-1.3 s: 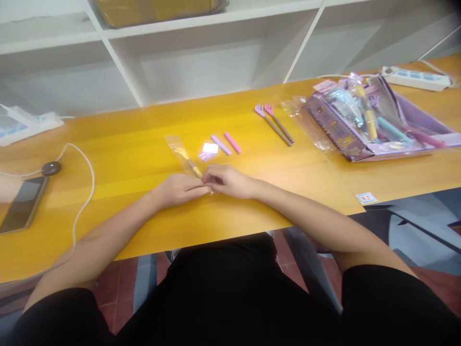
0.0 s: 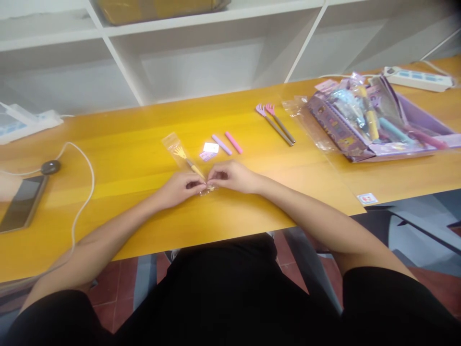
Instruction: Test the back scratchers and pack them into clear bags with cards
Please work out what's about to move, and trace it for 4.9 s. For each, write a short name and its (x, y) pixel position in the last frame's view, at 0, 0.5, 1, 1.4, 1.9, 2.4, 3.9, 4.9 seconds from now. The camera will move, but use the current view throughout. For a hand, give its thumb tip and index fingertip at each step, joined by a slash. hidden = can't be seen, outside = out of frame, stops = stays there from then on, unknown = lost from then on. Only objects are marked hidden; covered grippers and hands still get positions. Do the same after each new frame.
left hand: (207, 187)/(205, 190) (207, 188)/(203, 190) (205, 186)/(197, 190) (200, 188)/(200, 190) (199, 188)/(200, 191) (204, 190)/(202, 191) (203, 185)/(195, 177) (198, 175)/(186, 172)

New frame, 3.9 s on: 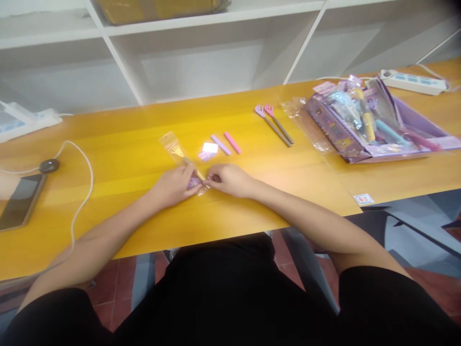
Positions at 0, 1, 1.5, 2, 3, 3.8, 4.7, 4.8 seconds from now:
clear plastic bag: (185, 161) (191, 161) (195, 160) (195, 160) (198, 165) (199, 163) (197, 158) (197, 158)
left hand: (202, 185)/(195, 178) (197, 176)/(186, 172) (202, 176)/(192, 177) (204, 179)/(191, 178) (204, 186)/(199, 180) (207, 182)/(198, 181) (205, 193)/(186, 185) (205, 194)/(185, 186)
right hand: (204, 183)/(213, 184) (204, 179)/(212, 182) (201, 177)/(211, 176) (200, 175)/(208, 171) (201, 178)/(210, 184) (201, 178)/(212, 187) (207, 189)/(208, 199) (208, 190)/(209, 200)

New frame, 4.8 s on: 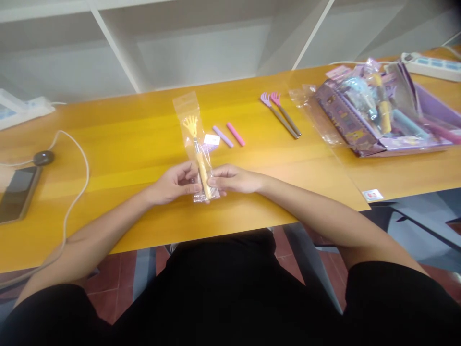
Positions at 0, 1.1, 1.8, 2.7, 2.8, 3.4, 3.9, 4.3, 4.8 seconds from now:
yellow back scratcher: (199, 159) (199, 162) (194, 180) (187, 189) (184, 189) (176, 188) (176, 188) (177, 195) (178, 201)
clear plastic bag: (196, 150) (196, 152) (191, 171) (188, 184) (186, 184) (178, 185) (178, 184) (178, 191) (181, 197)
purple printed card: (199, 179) (199, 179) (199, 179) (202, 177) (200, 177) (205, 187) (210, 187) (208, 160) (214, 146)
left hand: (204, 188)/(184, 179) (204, 191)/(186, 183) (189, 155)/(184, 143) (196, 164)/(187, 135) (194, 164)/(185, 133) (186, 163)/(183, 134) (187, 163)/(183, 134) (194, 174)/(189, 140) (199, 184)/(199, 147)
right hand: (208, 184)/(209, 195) (210, 187)/(212, 198) (207, 208)/(214, 211) (207, 181)/(201, 167) (207, 180)/(201, 169) (210, 192)/(211, 182) (215, 193)/(205, 183) (209, 164)/(208, 166) (217, 147)/(214, 153)

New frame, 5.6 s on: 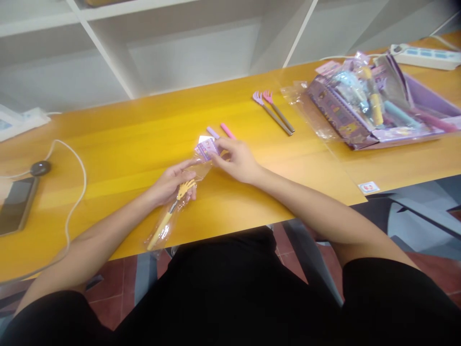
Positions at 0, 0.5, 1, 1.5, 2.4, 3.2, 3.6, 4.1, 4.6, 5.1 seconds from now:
yellow back scratcher: (170, 213) (171, 219) (171, 222) (171, 223) (170, 224) (169, 226) (169, 228) (170, 230) (170, 230) (176, 229)
clear plastic bag: (175, 206) (175, 210) (174, 214) (174, 214) (173, 216) (172, 218) (172, 220) (172, 222) (172, 223) (176, 221)
purple printed card: (207, 149) (201, 160) (197, 163) (196, 166) (196, 168) (190, 171) (191, 174) (188, 177) (186, 178) (184, 176)
left hand: (198, 173)/(203, 161) (200, 171)/(200, 170) (192, 165)/(197, 168) (189, 161)/(194, 166) (189, 162)/(194, 166) (186, 159)/(186, 165) (190, 160)/(190, 167) (189, 161)/(185, 167) (188, 161)/(185, 167) (180, 156)/(180, 163)
right hand: (208, 153)/(213, 159) (203, 163)/(202, 164) (203, 164)/(197, 163) (201, 169)/(202, 161) (203, 170)/(203, 163) (200, 174)/(195, 166) (199, 173)/(197, 169) (201, 177)/(193, 174) (204, 182)/(186, 173) (201, 179)/(185, 169)

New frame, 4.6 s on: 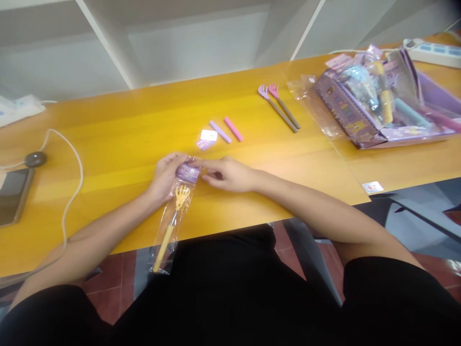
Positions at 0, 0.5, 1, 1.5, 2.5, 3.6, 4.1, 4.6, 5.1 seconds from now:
yellow back scratcher: (171, 226) (176, 224) (196, 221) (206, 218) (214, 234) stops
clear plastic bag: (173, 218) (177, 216) (195, 214) (206, 212) (214, 229) stops
purple printed card: (188, 173) (185, 170) (184, 167) (198, 165) (205, 181) stops
left hand: (189, 155)/(187, 161) (182, 150)/(182, 157) (172, 149)/(175, 158) (193, 158)/(191, 158) (201, 170)/(199, 171) (209, 181)/(201, 171) (208, 182)/(201, 172) stops
right hand: (206, 177)/(187, 167) (203, 174)/(187, 163) (197, 181)/(190, 152) (202, 178)/(194, 168) (210, 178)/(212, 177) (204, 183)/(215, 181) (208, 185)/(217, 183) (212, 186)/(215, 184) (217, 187)/(215, 185)

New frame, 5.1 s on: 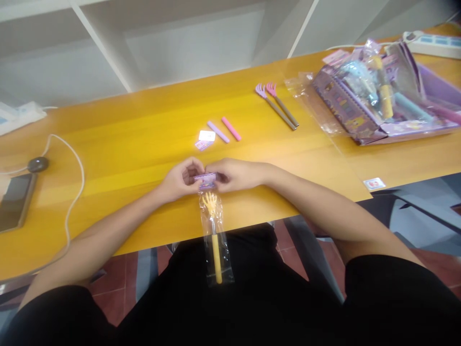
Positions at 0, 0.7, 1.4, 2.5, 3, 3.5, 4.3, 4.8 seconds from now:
yellow back scratcher: (214, 235) (214, 235) (215, 235) (211, 240) (417, 46) hidden hidden hidden
clear plastic bag: (214, 230) (214, 230) (215, 230) (211, 233) (416, 27) hidden hidden hidden
purple printed card: (206, 181) (205, 179) (206, 179) (199, 183) outside hidden hidden hidden
pink back scratcher: (282, 105) (282, 105) (282, 105) (282, 105) (282, 105) (267, 108) (247, 113) (236, 120)
left hand: (205, 187)/(199, 173) (208, 186)/(202, 174) (204, 189)/(203, 175) (197, 184)/(202, 176) (199, 180)/(207, 177) (202, 181)/(209, 180) (205, 183)/(209, 182) (201, 169)/(207, 164)
right hand: (215, 188)/(214, 186) (207, 187)/(216, 185) (209, 188)/(216, 185) (205, 234)/(212, 230) (384, 37)/(385, 48) unknown

